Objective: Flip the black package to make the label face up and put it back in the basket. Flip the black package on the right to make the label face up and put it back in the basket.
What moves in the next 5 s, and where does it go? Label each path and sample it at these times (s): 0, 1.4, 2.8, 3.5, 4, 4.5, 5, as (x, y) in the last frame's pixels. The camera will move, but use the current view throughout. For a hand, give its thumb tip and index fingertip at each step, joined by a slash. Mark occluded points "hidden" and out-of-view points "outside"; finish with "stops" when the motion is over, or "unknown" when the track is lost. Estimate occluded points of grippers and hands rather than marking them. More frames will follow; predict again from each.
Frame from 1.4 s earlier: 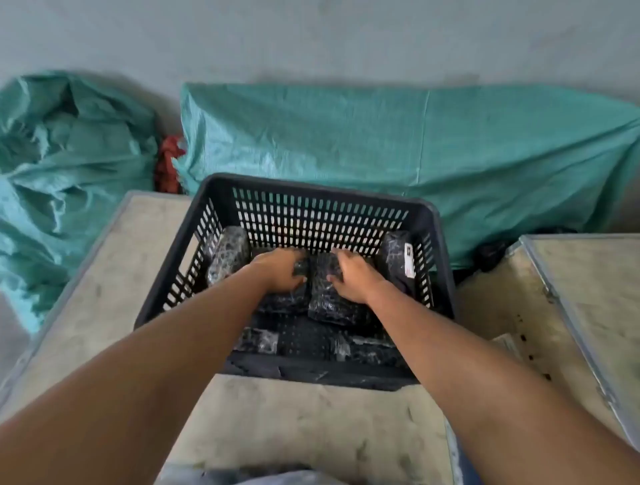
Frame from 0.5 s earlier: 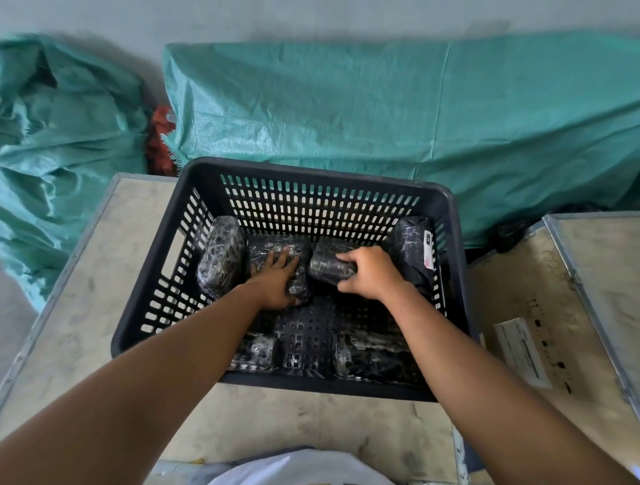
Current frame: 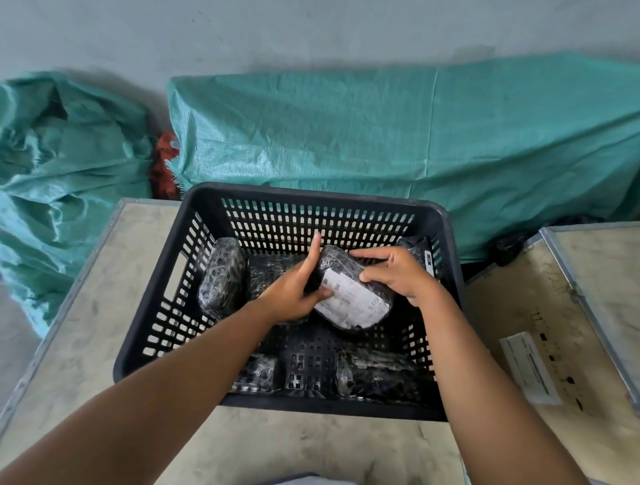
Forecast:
black plastic-wrapped package: (351, 290) (344, 290) (350, 332) (350, 332) (350, 332) (350, 332) hidden
matte black package with white label: (417, 256) (417, 256) (382, 251) (357, 254) (346, 275) (348, 278) (350, 280)
left hand: (334, 293)/(319, 234) (325, 317)/(330, 282) (368, 278)/(353, 207) (338, 257)/(347, 225) (344, 309)/(330, 261) (345, 299)/(327, 253) (363, 343)/(375, 315)
right hand: (358, 279)/(348, 255) (342, 290)/(347, 266) (403, 217)/(421, 190) (361, 286)/(380, 234) (352, 299)/(375, 259) (363, 283)/(374, 248) (386, 353)/(383, 314)

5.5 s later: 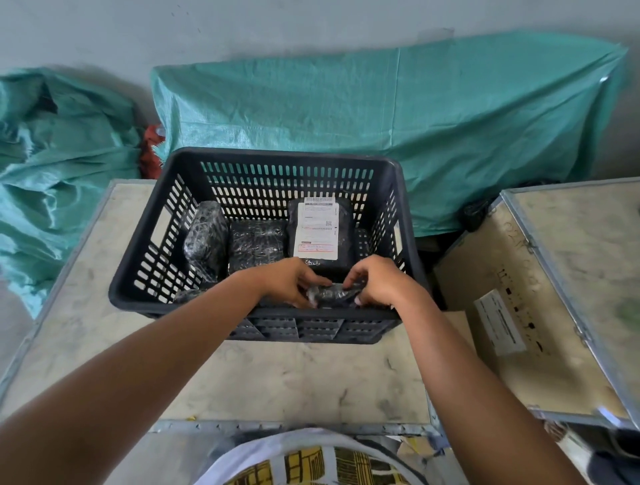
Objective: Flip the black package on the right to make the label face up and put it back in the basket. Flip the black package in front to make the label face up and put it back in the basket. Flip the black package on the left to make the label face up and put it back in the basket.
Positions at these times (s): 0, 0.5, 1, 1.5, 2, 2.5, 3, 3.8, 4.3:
black plastic-wrapped package: (338, 295) (333, 286) (320, 220) (322, 221) (322, 220) (313, 223) (319, 223) stops
black plastic-wrapped package: (257, 246) (257, 246) (257, 246) (257, 246) (257, 246) (257, 246) (257, 246) (257, 246) (238, 236)
left hand: (308, 310)/(327, 284) (317, 289)/(330, 264) (289, 197)/(297, 171) (315, 241)/(302, 186) (317, 265)/(304, 198) (306, 264)/(294, 199) (223, 206)/(216, 169) (160, 235)/(169, 210) (160, 235)/(167, 208)
right hand: (359, 304)/(345, 289) (356, 279)/(339, 268) (331, 245)/(334, 209) (337, 233)/(334, 197) (319, 250)/(345, 204) (313, 248)/(337, 207) (290, 241)/(285, 210) (266, 274)/(243, 239) (239, 240)/(233, 214)

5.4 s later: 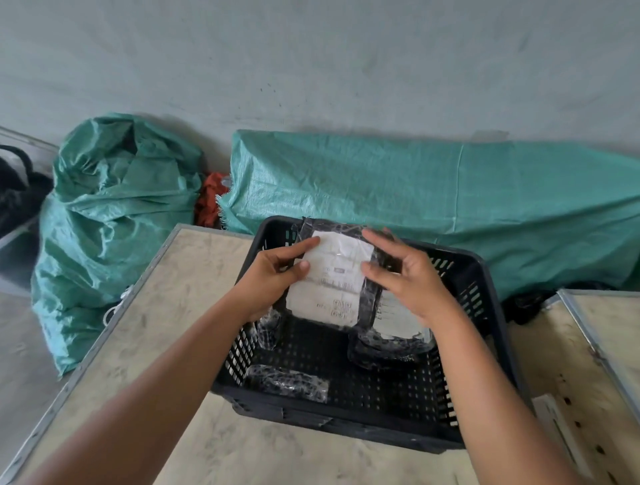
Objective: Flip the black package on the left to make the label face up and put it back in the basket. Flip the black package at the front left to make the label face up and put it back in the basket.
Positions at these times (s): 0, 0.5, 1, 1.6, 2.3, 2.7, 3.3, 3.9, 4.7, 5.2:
black plastic-wrapped package: (332, 277) (321, 300) (320, 319) (316, 321) (317, 342) stops
black plastic-wrapped package: (268, 326) (268, 326) (268, 326) (268, 326) (274, 304) (281, 310) (306, 292) (323, 276) (322, 297) (323, 301)
left hand: (309, 264)/(317, 242) (309, 319)/(310, 268) (302, 323)/(305, 306) (319, 298)/(314, 260) (252, 296)/(259, 266) (247, 294)/(258, 267) (273, 277)/(276, 263) (302, 273)/(311, 257) (309, 303)/(318, 276) (309, 325)/(315, 283)
right hand: (360, 268)/(362, 231) (323, 323)/(342, 276) (333, 333)/(341, 312) (330, 346)/(332, 324) (253, 335)/(275, 295) (283, 322)/(290, 292) (331, 293)/(324, 257) (374, 255)/(373, 226) (321, 320)/(341, 278) (325, 324)/(343, 286)

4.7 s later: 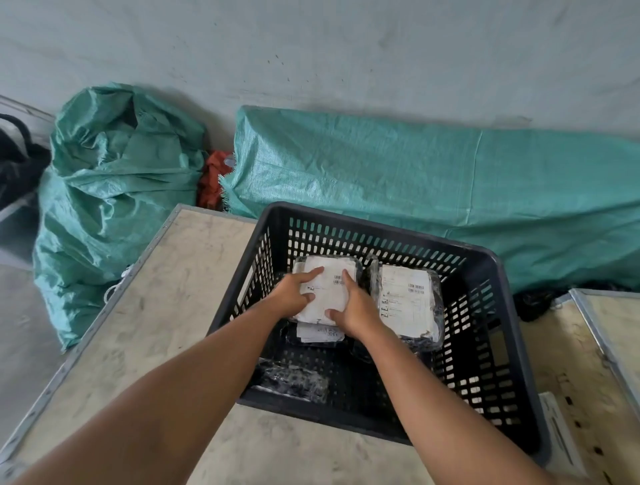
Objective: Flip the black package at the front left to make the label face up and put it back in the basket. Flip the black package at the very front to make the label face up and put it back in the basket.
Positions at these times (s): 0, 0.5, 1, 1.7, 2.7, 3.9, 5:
black plastic-wrapped package: (326, 291) (328, 296) (329, 302) (328, 341) stops
black plastic-wrapped package: (291, 381) (291, 381) (291, 381) (299, 378) (313, 346) (330, 284) (332, 285)
left hand: (311, 294)/(322, 266) (310, 317)/(319, 273) (311, 315)/(317, 276) (277, 376)/(296, 357) (287, 325)/(310, 301) (321, 309)/(317, 259) (316, 326)/(314, 265)
right hand: (324, 312)/(346, 270) (327, 317)/(347, 277) (329, 315)/(348, 282) (321, 380)/(312, 359) (338, 339)/(322, 327) (328, 310)/(346, 264) (341, 321)/(349, 281)

